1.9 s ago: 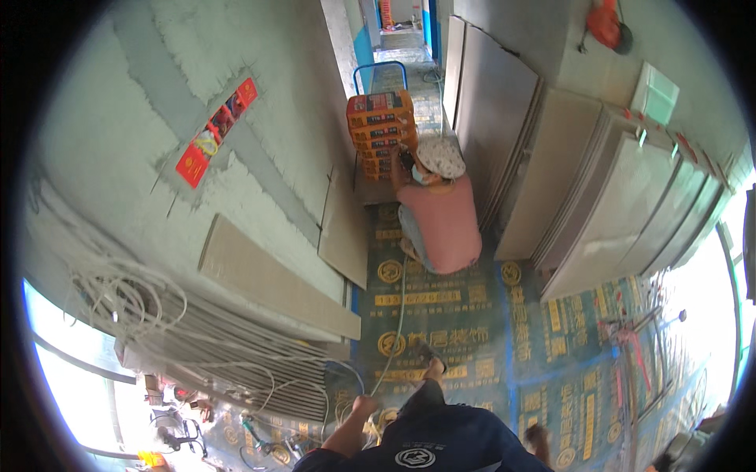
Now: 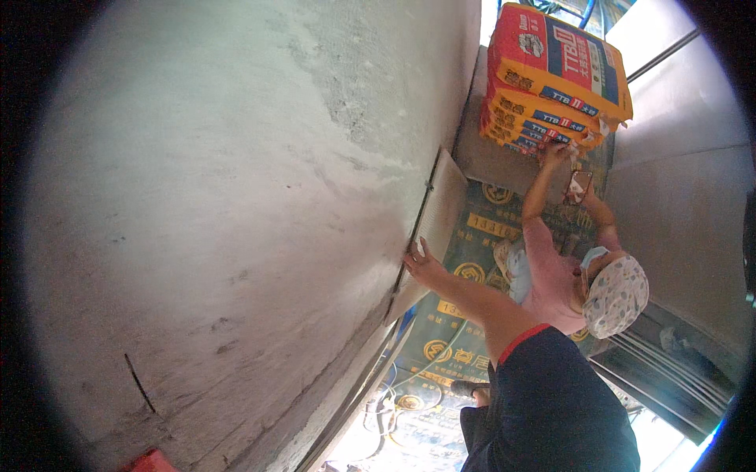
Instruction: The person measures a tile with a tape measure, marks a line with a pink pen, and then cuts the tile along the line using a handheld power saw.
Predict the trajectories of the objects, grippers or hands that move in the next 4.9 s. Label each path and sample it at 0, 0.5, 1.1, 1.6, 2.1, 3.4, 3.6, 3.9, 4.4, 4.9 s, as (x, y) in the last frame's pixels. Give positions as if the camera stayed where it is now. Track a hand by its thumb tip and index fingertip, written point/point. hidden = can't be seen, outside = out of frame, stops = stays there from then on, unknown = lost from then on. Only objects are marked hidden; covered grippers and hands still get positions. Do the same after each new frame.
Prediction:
large beige tile with ridged back: (430, 230) (444, 239) (468, 265) (455, 326) (437, 411) (331, 456) (310, 455) (282, 447) (246, 434) (230, 424)
right hand: (414, 271)/(407, 259) (438, 260)/(434, 251) (457, 262)/(456, 260) (460, 286)/(462, 281) (445, 370)/(443, 362) (357, 459)/(358, 452) (330, 457)/(330, 452) (299, 451)/(300, 448) (252, 432)/(254, 430) (229, 430)/(231, 430)

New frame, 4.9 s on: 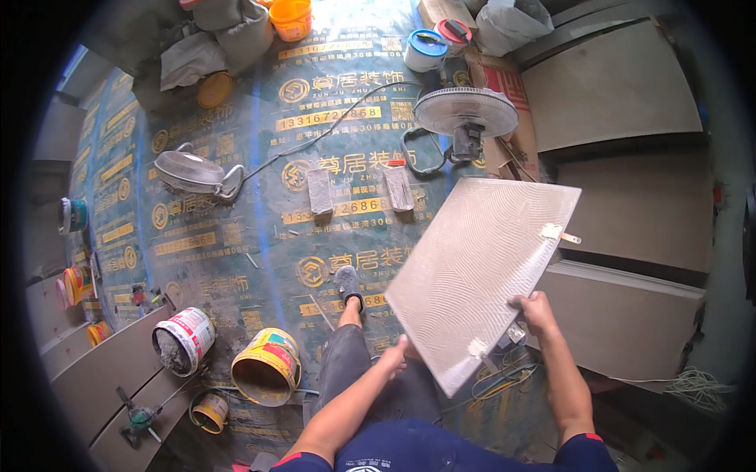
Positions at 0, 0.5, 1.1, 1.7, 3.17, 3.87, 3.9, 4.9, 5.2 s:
large beige tile with ridged back: (478, 274) (399, 245) (383, 238) (372, 259) (379, 265) (373, 265) (375, 262) (373, 242) (373, 242)
long flexible steel ruler: (323, 314) hidden hidden hidden (314, 329) (300, 322) (298, 321) (293, 337) (375, 255)
left hand: (406, 335)/(403, 349) (318, 265)/(315, 278) (302, 251)/(300, 263) (337, 347)/(338, 349) (339, 346)/(343, 348) (321, 320)/(320, 321) (318, 321)/(318, 322) (331, 329)/(330, 333) (400, 284)/(393, 285)
right hand: (513, 297)/(510, 299) (430, 269)/(429, 275) (394, 271)/(391, 275) (399, 296)/(395, 295) (397, 297)/(393, 297) (382, 302)/(380, 302) (378, 304)/(377, 305) (452, 342)/(455, 337) (436, 337)/(438, 334)

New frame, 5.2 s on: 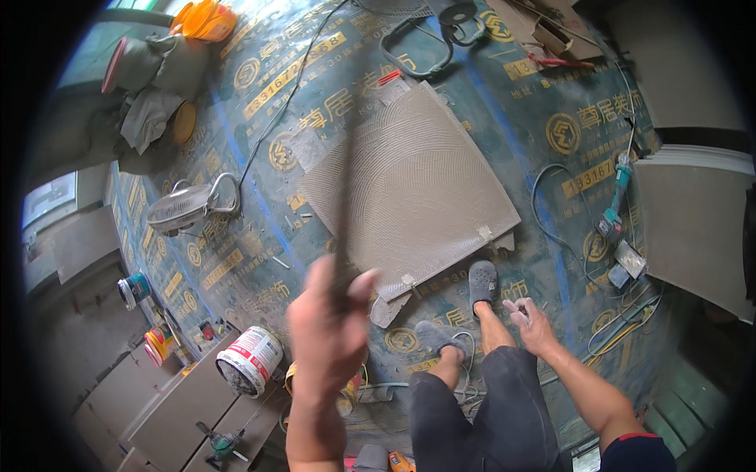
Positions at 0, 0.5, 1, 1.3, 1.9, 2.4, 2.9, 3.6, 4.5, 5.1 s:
long flexible steel ruler: (345, 224) (400, 381) (340, 340) (302, 297) (332, 322) (299, 192) (329, 181) (320, 168) (325, 157) (339, 170)
pink and white marker pen: (520, 312) (451, 346) (378, 375) (349, 346) (390, 330) (408, 322) (395, 267) (395, 268) (416, 278) (385, 284)
left hand: (365, 276)/(355, 281) (407, 386)/(405, 378) (316, 368)/(322, 367) (312, 351)/(317, 361) (314, 305)/(316, 306) (282, 176)/(275, 176) (314, 156)/(311, 156) (313, 161)/(317, 157) (319, 151)/(324, 147) (319, 150)/(325, 147)
right hand: (515, 313)/(518, 304) (429, 391)/(425, 383) (385, 367)/(378, 362) (375, 333)/(355, 335) (369, 332)/(367, 327) (404, 307)/(413, 313) (388, 260)/(397, 265) (387, 260)/(395, 267) (411, 278)/(422, 274) (389, 279)/(394, 270)

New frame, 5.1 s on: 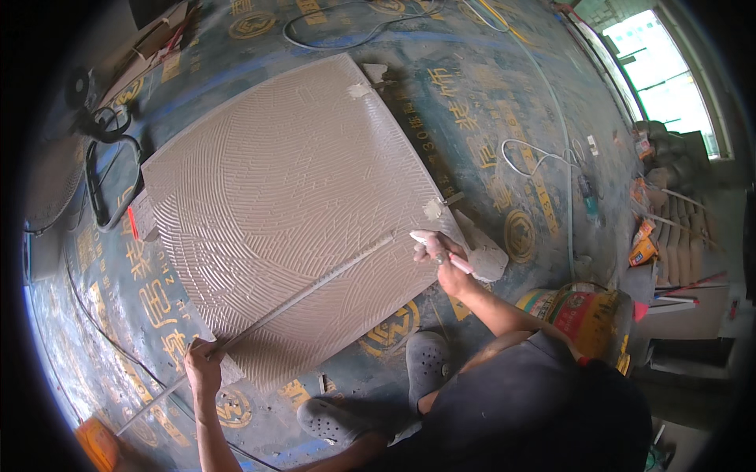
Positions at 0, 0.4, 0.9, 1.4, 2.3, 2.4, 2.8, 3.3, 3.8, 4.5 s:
long flexible steel ruler: (254, 327) (254, 327) (259, 333) (278, 365) (283, 377) (283, 374) (283, 373) (271, 367) (221, 375) (262, 370)
pink and white marker pen: (441, 250) (423, 261) (427, 271) (441, 297) (436, 301) (438, 301) (440, 304) (458, 244) (416, 231) (356, 215)
left hand: (221, 353)/(217, 344) (218, 357)/(214, 349) (223, 364)/(220, 358) (244, 392)/(241, 386) (247, 390)/(244, 386) (248, 390)/(246, 385) (247, 388)/(247, 384) (256, 378)/(256, 370) (259, 348)/(257, 346) (252, 376)/(247, 370)
right hand: (433, 241)/(416, 237) (409, 257)/(405, 240) (414, 267)/(408, 250) (429, 295)/(424, 280) (424, 295)/(427, 291) (425, 295)/(428, 289) (425, 297)/(430, 292) (433, 229)/(430, 222) (347, 179)/(338, 168) (344, 196)/(334, 192)

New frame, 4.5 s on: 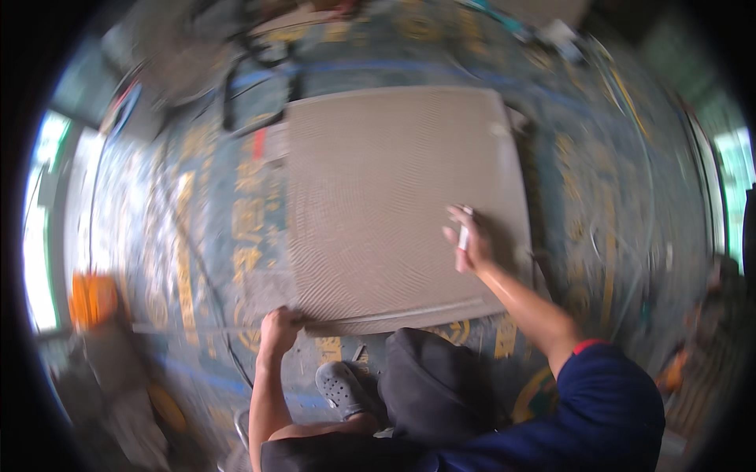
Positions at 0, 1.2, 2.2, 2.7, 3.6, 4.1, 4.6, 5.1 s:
long flexible steel ruler: (313, 323) (250, 356) hidden (550, 410) (478, 419) (480, 414) (493, 398) (477, 407)
pink and white marker pen: (463, 238) (637, 404) (663, 102) (573, 212) (490, 283) (490, 292) (490, 296) (523, 277)
left hand: (302, 323)/(299, 317) (223, 381)/(225, 374) outside outside (486, 327)/(480, 333) (486, 336)/(477, 340) (487, 327)/(485, 324) (484, 331)/(479, 326)
right hand: (460, 219)/(453, 211) (621, 403)/(620, 410) (662, 124)/(634, 112) (572, 239)/(552, 234) (485, 292)/(479, 291) (486, 299)/(480, 303) (484, 307)/(475, 306) (514, 296)/(495, 289)

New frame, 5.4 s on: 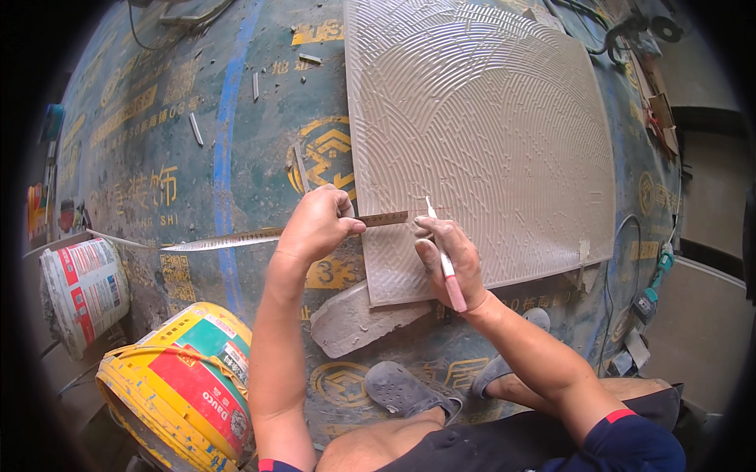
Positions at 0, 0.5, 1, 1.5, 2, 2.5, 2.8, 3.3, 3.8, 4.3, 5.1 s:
long flexible steel ruler: (230, 241) (228, 229) (239, 249) (242, 246) (248, 262) (240, 277) (261, 299) (187, 253) stops
pink and white marker pen: (445, 260) (418, 240) (458, 257) (434, 266) (429, 287) (439, 312) (532, 246) (511, 313) (510, 318) (584, 278) (503, 312)
small clear pen cap: hidden hidden hidden hidden hidden hidden hidden hidden (454, 324) (507, 290) hidden
left hand: (356, 226)/(343, 218) (345, 227)/(347, 217) (346, 226)/(350, 216) (346, 226)/(346, 218) (351, 247)/(350, 238) (345, 282)/(347, 273) (371, 347)/(362, 343) (322, 366)/(328, 350) (452, 324)/(451, 314) (508, 303)/(508, 296) (485, 309)/(488, 305)
right hand: (418, 245)/(423, 219) (406, 222)/(403, 212) (429, 241)/(441, 214) (416, 248)/(412, 232) (411, 268)/(411, 254) (421, 294)/(418, 278) (504, 226)/(505, 205) (515, 327)/(517, 314) (502, 327)/(514, 327) (613, 262)/(589, 269) (518, 317)/(526, 318)

